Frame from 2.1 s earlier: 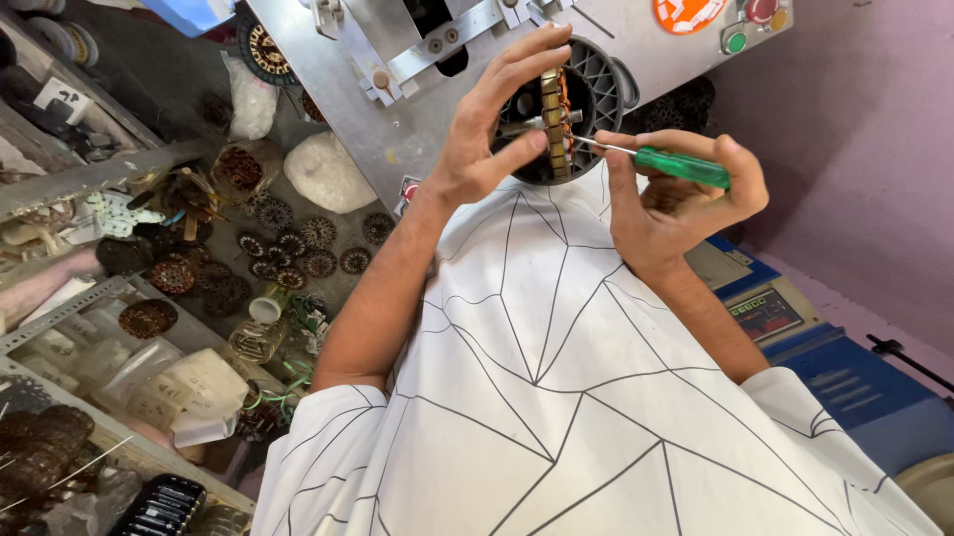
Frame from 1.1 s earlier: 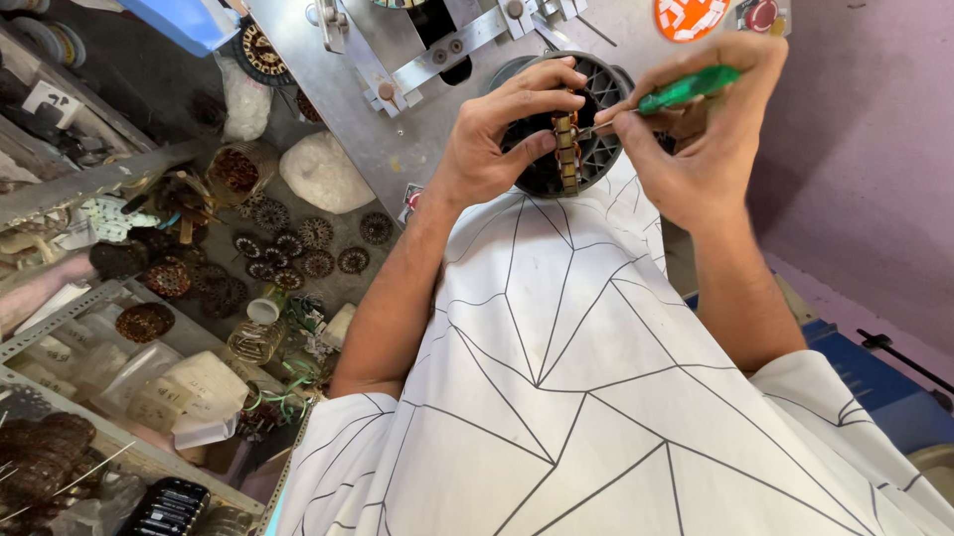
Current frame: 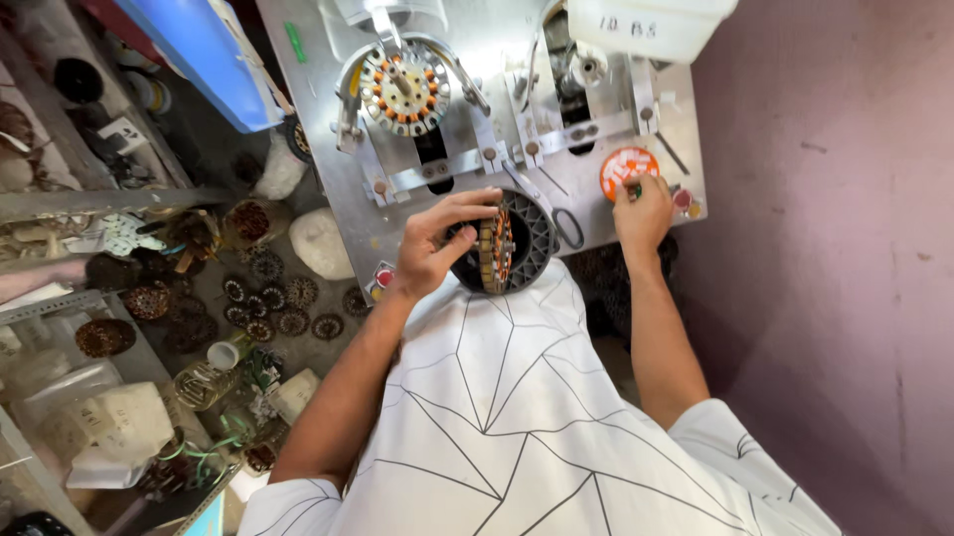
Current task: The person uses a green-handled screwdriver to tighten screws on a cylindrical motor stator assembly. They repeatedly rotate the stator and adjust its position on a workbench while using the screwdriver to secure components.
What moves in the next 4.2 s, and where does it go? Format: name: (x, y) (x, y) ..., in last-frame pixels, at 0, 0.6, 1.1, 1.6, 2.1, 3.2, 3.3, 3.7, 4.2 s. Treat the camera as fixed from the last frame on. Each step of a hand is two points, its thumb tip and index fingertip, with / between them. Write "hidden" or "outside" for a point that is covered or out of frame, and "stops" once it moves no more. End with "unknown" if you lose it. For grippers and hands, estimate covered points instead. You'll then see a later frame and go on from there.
green-handled screwdriver: (634, 191) (578, 262) (510, 296) (513, 283) (498, 273) (520, 250) (519, 244) stops
copper-wound stator with steel shaft: (493, 247) (492, 242) (489, 231) (457, 235) (464, 244) (472, 260) (472, 259) (479, 263) (485, 254)
small white insulation piece: hidden (533, 256) (478, 284) (480, 258) (469, 243) hidden hidden hidden hidden
left hand: (474, 231)/(490, 211) (528, 261)/(520, 251) (468, 288)/(466, 282) (432, 248)/(434, 212) (453, 252)/(465, 217) (454, 259)/(467, 230) (454, 261)/(467, 229) (456, 265)/(470, 232) (456, 254)/(472, 224)
right hand: (619, 186)/(629, 184) (540, 262)/(547, 249) (487, 287)/(488, 279) (483, 267)/(489, 259) (475, 249)/(476, 241) (482, 263)/(483, 248) (484, 261)/(485, 248) (487, 264)/(489, 251) (490, 256)/(496, 241)

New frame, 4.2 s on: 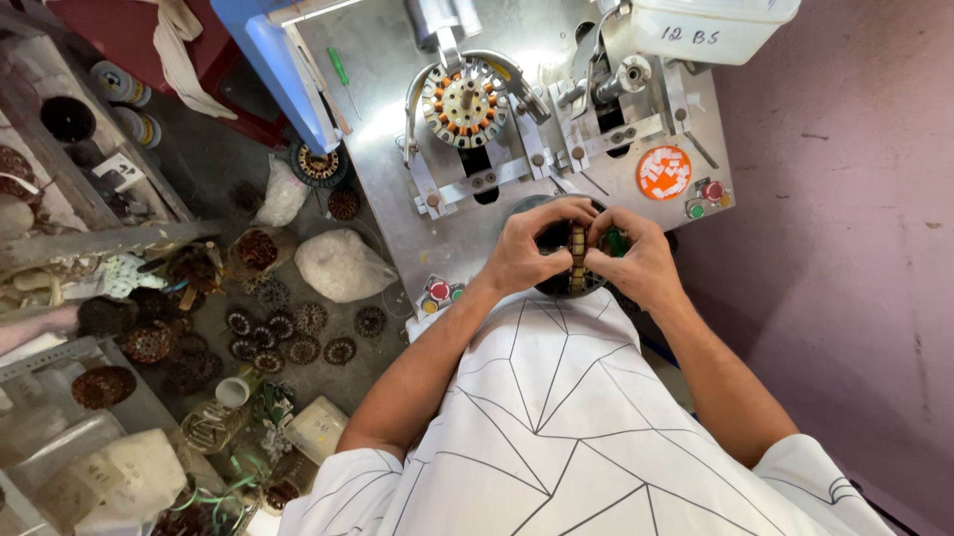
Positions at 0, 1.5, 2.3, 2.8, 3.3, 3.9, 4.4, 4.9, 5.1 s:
green-handled screwdriver: (614, 240) (641, 273) (665, 239) (641, 227) (721, 218) (704, 221) (702, 224) (705, 234) (726, 233)
copper-wound stator with steel shaft: (578, 253) (582, 233) (585, 247) (585, 250) (571, 247) stops
stator with orange coils and white insulation: (465, 104) (465, 104) (465, 104) (465, 104) (465, 104) (474, 138) (478, 142) (475, 142) (467, 124)
left hand: (568, 254)/(584, 224) (582, 261)/(590, 202) (577, 247)/(594, 219) (584, 251)/(597, 226) (500, 185)/(482, 143) (496, 181)/(460, 121) (508, 173)/(459, 126) (500, 171)/(459, 131) (500, 231)/(486, 213)
right hand: (589, 254)/(594, 239) (614, 264)/(672, 271) (634, 233)/(691, 231) (614, 233)/(650, 214) (695, 210)/(747, 198) (686, 208)/(720, 200) (683, 214)/(718, 203) (687, 219)/(720, 210) (706, 220)/(745, 209)

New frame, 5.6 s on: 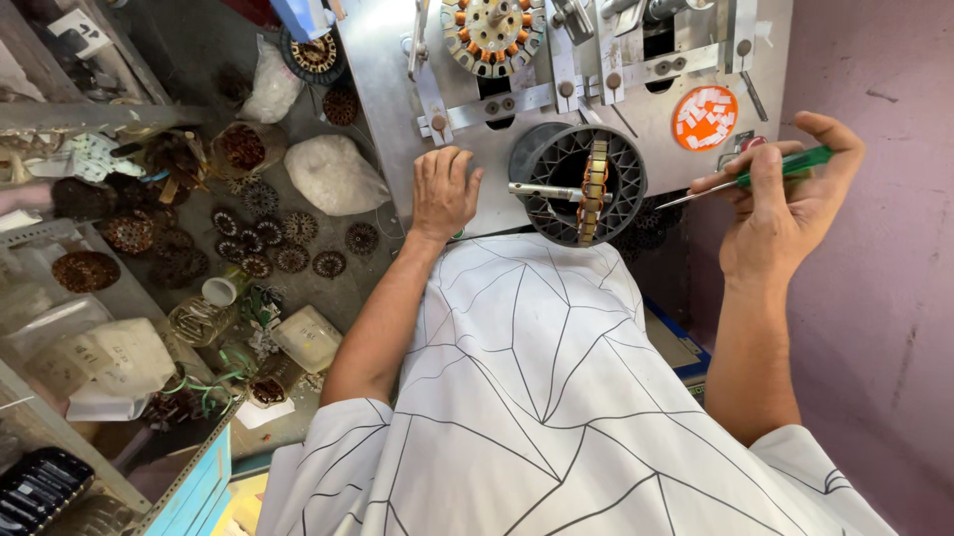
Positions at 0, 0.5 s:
green-handled screwdriver: (748, 177) (720, 156)
left hand: (480, 173)/(468, 155) (489, 151)/(472, 126)
right hand: (765, 151)/(800, 132) (706, 130)/(710, 104)

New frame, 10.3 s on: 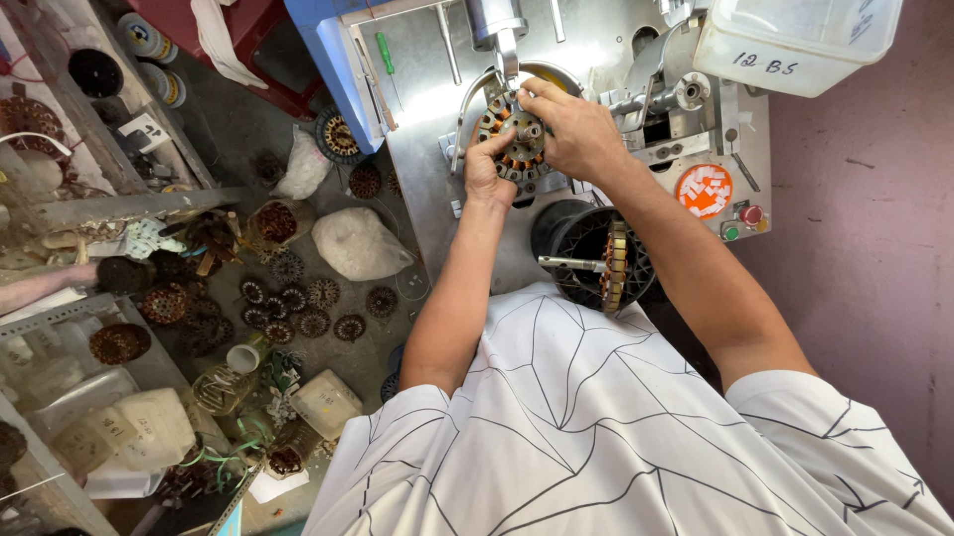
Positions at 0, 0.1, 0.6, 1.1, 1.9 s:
right hand: (546, 130)/(524, 97) (551, 133)/(524, 99) (553, 143)/(526, 92) (557, 153)/(527, 96) (563, 153)/(527, 102)

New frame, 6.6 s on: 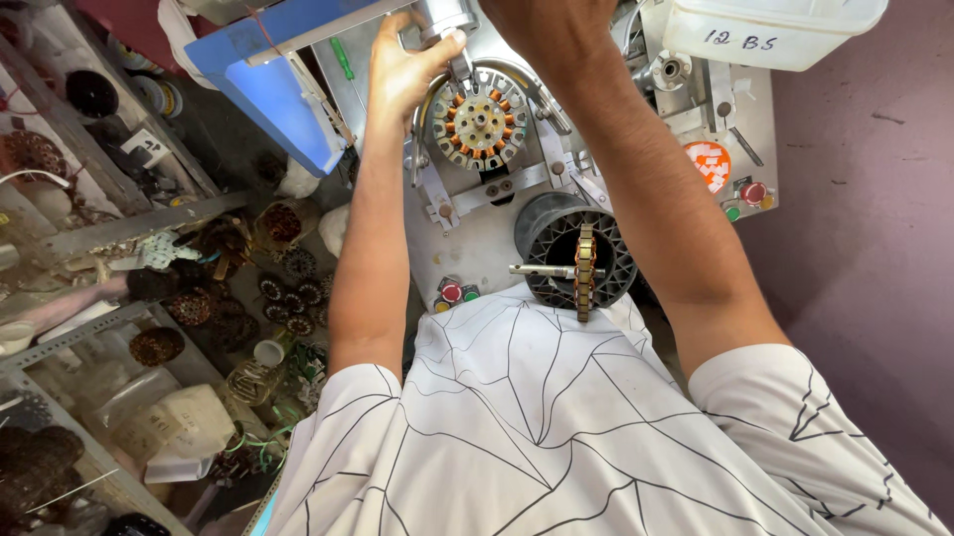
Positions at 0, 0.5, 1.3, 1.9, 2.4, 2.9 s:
stator with orange coils and white insulation: (479, 121) (479, 121) (462, 131) stops
left hand: (462, 38)/(417, 9) (446, 100)/(418, 80) (509, 150)/(406, 140) (506, 145)/(407, 133) (508, 145)/(407, 134) (491, 188)/(431, 161)

